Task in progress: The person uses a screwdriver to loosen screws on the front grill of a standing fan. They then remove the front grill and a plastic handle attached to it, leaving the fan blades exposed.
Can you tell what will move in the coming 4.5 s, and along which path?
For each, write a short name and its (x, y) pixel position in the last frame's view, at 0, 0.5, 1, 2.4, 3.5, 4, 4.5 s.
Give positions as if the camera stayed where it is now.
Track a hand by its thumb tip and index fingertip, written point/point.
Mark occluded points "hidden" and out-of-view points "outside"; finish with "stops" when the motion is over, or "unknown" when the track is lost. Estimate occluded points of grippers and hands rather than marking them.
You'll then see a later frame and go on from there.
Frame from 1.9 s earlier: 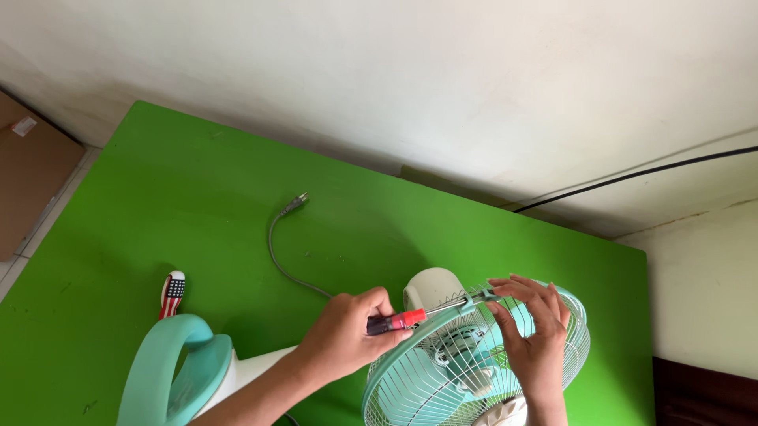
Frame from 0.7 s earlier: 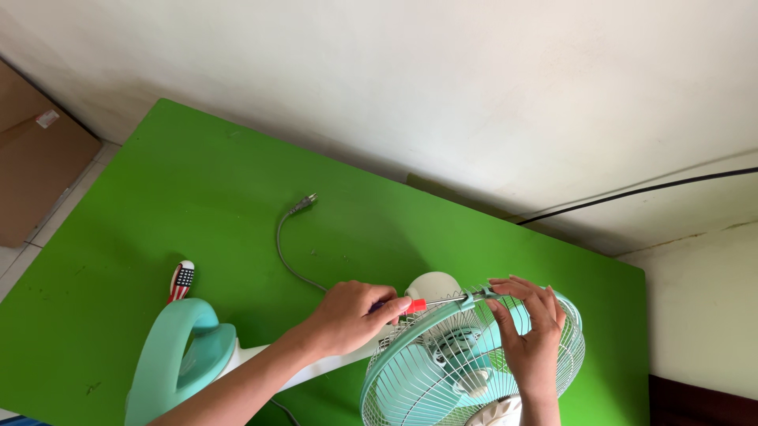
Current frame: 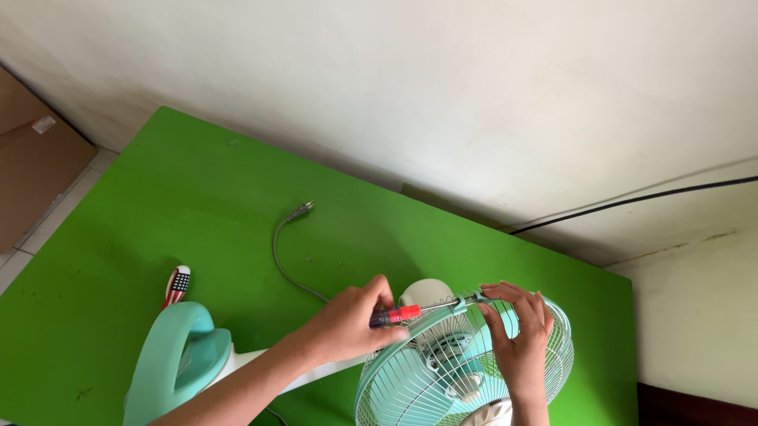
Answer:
red and dark purple screwdriver: (407, 312) (413, 311) (419, 307) (407, 299) (420, 303) stops
teal plastic fan grill ring: (431, 318) (443, 317) (445, 316) (455, 318) (449, 310) (441, 312) (440, 313)

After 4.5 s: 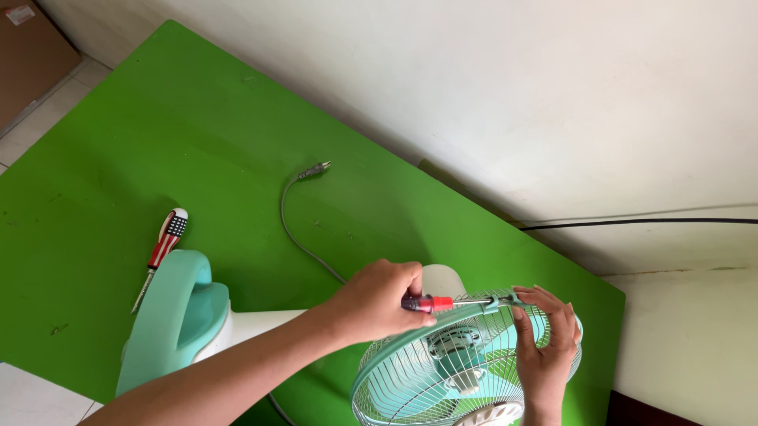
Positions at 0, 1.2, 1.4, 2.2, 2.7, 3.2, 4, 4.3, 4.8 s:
red and dark purple screwdriver: (442, 304) (445, 303) (440, 309) (432, 311) (428, 317) (434, 309) (443, 306) (444, 320) (437, 325)
teal plastic fan grill ring: (459, 314) (459, 310) (458, 312) (450, 318) (451, 321) (452, 323) (486, 322) (492, 335) (476, 335)
left hand: (441, 328)/(415, 304) (439, 305)/(421, 317) (435, 310)/(413, 325) (427, 322)/(403, 323) (425, 327)/(407, 326) (431, 324)/(403, 313) (440, 312)/(412, 330) (417, 324)/(412, 312) (420, 326)/(410, 315)
right hand: (514, 305)/(521, 297) (512, 305)/(520, 297) (511, 309)/(519, 299) (503, 316)/(516, 302) (501, 316)/(514, 306) (506, 315)/(518, 306) (530, 303)/(544, 303) (533, 313)/(551, 305) (519, 307)/(535, 305)

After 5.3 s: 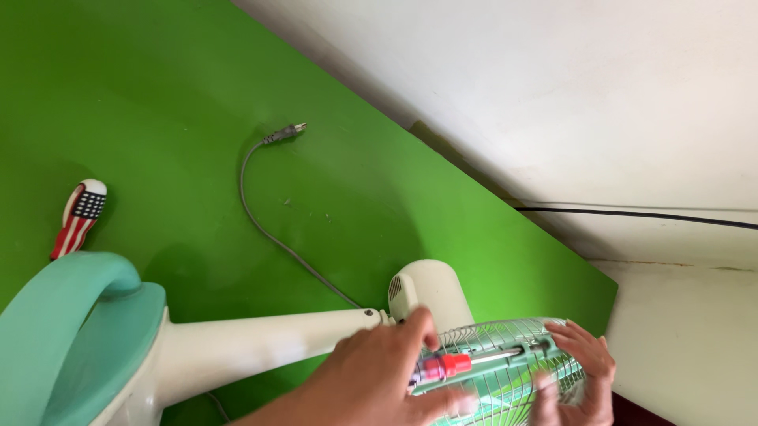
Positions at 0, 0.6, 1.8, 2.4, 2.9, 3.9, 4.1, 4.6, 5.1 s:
red and dark purple screwdriver: (456, 363) (453, 358) (448, 348) (449, 369) (451, 364) (470, 355) (479, 361) (472, 361) (462, 355)
teal plastic fan grill ring: (490, 367) (478, 347) (456, 339) (455, 342) (464, 345) (480, 356) (482, 346) (486, 355) (496, 358)
left hand: (457, 399)/(423, 359) (468, 382)/(423, 362) (453, 374)/(416, 357) (461, 400)/(418, 370) (456, 395)/(422, 356) (471, 371)/(441, 359) (486, 375)/(457, 357) (472, 382)/(452, 362) (462, 375)/(441, 351)
right hand: (540, 366)/(559, 340) (514, 367)/(545, 320) (531, 342)/(535, 322) (524, 343)/(529, 324) (526, 349)/(538, 330) (549, 350)/(562, 334) (545, 346)/(559, 331) (545, 349)/(557, 333) (554, 347)/(564, 335)

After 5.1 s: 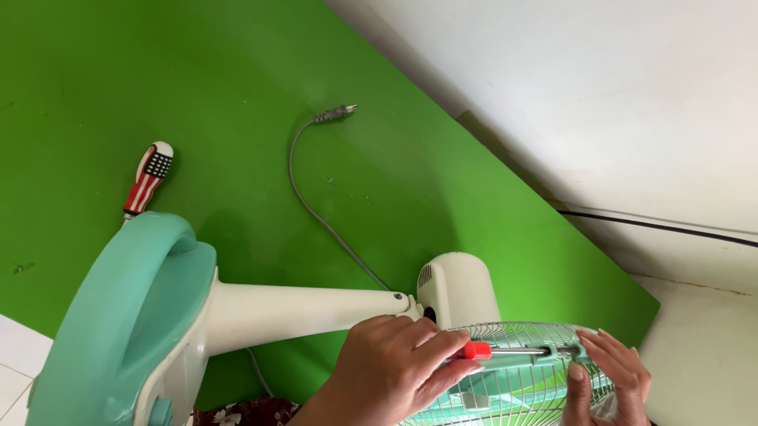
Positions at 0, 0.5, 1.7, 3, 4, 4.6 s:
red and dark purple screwdriver: (478, 350) (479, 346) (478, 344) (537, 335) (504, 312) (446, 388)
teal plastic fan grill ring: (512, 361) (510, 351) (510, 333) (667, 410) (656, 355) outside
left hand: (476, 369)/(458, 343) (466, 351)/(441, 346) (464, 362)/(449, 337) (531, 367)/(510, 342) (500, 348)/(495, 327) outside/(444, 401)
right hand: (573, 358)/(586, 348) (569, 354)/(579, 341) (574, 357)/(592, 342) (560, 371)/(572, 343) (563, 381)/(592, 348) outside

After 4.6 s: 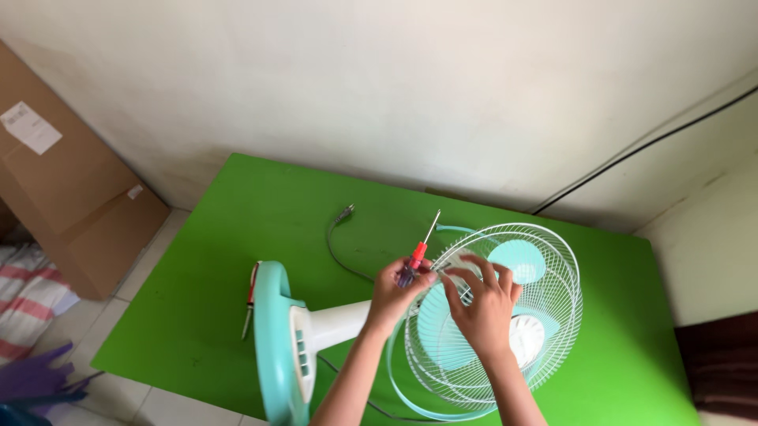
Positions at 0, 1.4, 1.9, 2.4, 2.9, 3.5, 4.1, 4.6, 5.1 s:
red and dark purple screwdriver: (419, 252) outside (373, 394) (369, 398) outside (199, 315) (221, 274) (210, 255) (210, 255)
teal plastic fan grill ring: (402, 395) outside outside (374, 263) stops
left hand: (433, 277)/(430, 267) outside (380, 397)/(383, 393) (379, 405)/(381, 398) outside/(286, 412) (218, 344)/(227, 320) (232, 302)/(236, 280) (221, 302)/(222, 277) (206, 379)/(226, 369)
right hand: (447, 282)/(450, 270) outside (388, 395)/(397, 380) (393, 394)/(398, 379) (309, 408)/(311, 388) (224, 328)/(234, 318) (236, 301)/(252, 284) (227, 295)/(248, 281) (192, 392)/(206, 380)

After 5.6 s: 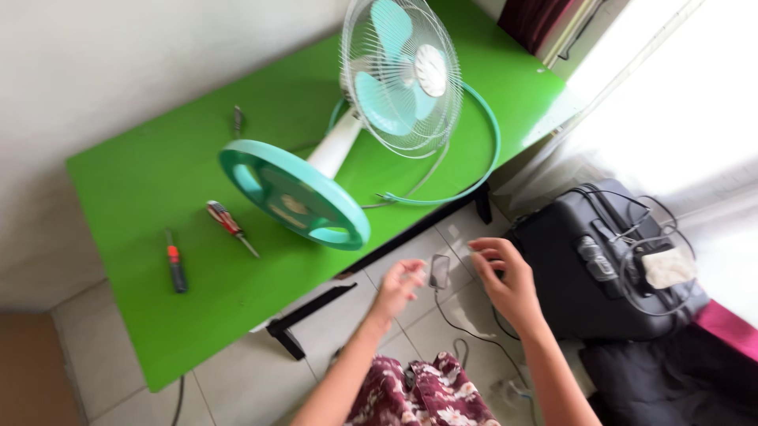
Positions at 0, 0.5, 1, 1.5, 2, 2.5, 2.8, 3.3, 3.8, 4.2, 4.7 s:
teal plastic fan grill ring: (495, 136) (495, 136) (500, 106) (498, 25) outside outside outside outside outside outside (466, 9)
left hand: (421, 275)/(423, 264) (389, 213)/(368, 218) (391, 207)/(382, 213) (474, 85)/(467, 88) outside (520, 5)/outside (512, 23)/(498, 19) (505, 63)/(498, 68) (508, 61)/(511, 62) (536, 31)/(537, 31) (559, 46)/(559, 43)
right hand: (475, 256)/(474, 246) (459, 212)/(457, 203) (454, 190)/(449, 183) (486, 124)/(483, 121) (502, 3)/outside (529, 40)/(523, 25) (548, 17)/(544, 6) (534, 1)/outside (523, 24)/outside (534, 72)/(536, 67) (561, 76)/(556, 78)

